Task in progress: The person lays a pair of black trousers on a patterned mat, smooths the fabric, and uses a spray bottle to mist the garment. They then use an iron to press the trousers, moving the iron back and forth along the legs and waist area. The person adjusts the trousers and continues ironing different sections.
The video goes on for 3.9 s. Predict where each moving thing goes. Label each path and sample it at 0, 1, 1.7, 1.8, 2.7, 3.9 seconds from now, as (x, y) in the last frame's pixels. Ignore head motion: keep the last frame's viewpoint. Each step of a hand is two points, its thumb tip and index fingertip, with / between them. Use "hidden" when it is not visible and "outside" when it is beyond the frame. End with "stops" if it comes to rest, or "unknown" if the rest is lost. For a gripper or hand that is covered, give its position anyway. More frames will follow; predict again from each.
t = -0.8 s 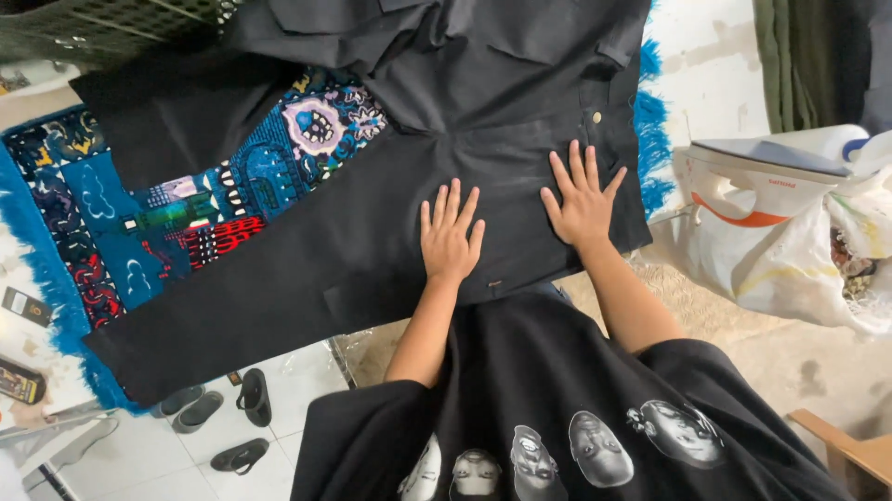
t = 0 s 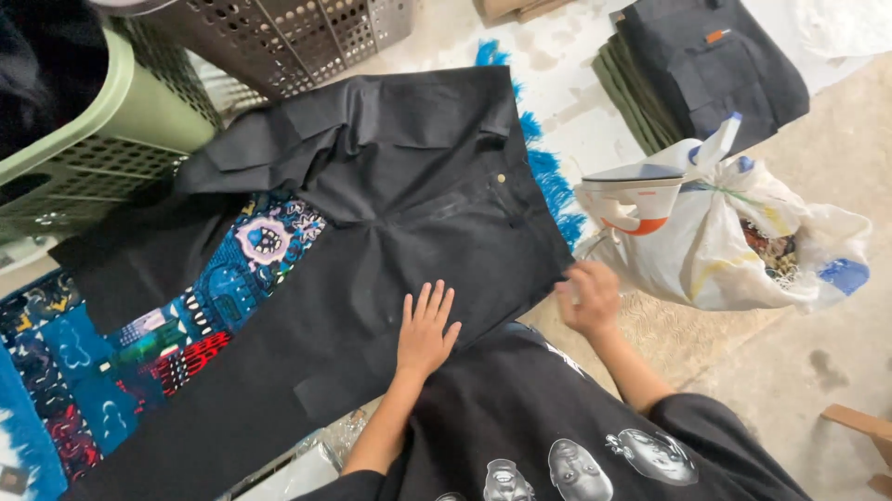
white spray bottle with blue nozzle: (697, 153) (737, 302) (514, 284) (510, 284) (541, 310) (630, 321)
left hand: (460, 323)/(453, 290) (248, 402)/(231, 399) (363, 336)/(336, 317) (363, 338)/(338, 318) (364, 339)/(337, 316) (392, 359)/(336, 319)
right hand: (557, 286)/(567, 272) (756, 288)/(763, 297) (511, 287)/(509, 261) (499, 328)/(503, 264) (521, 333)/(528, 311) (612, 308)/(641, 309)

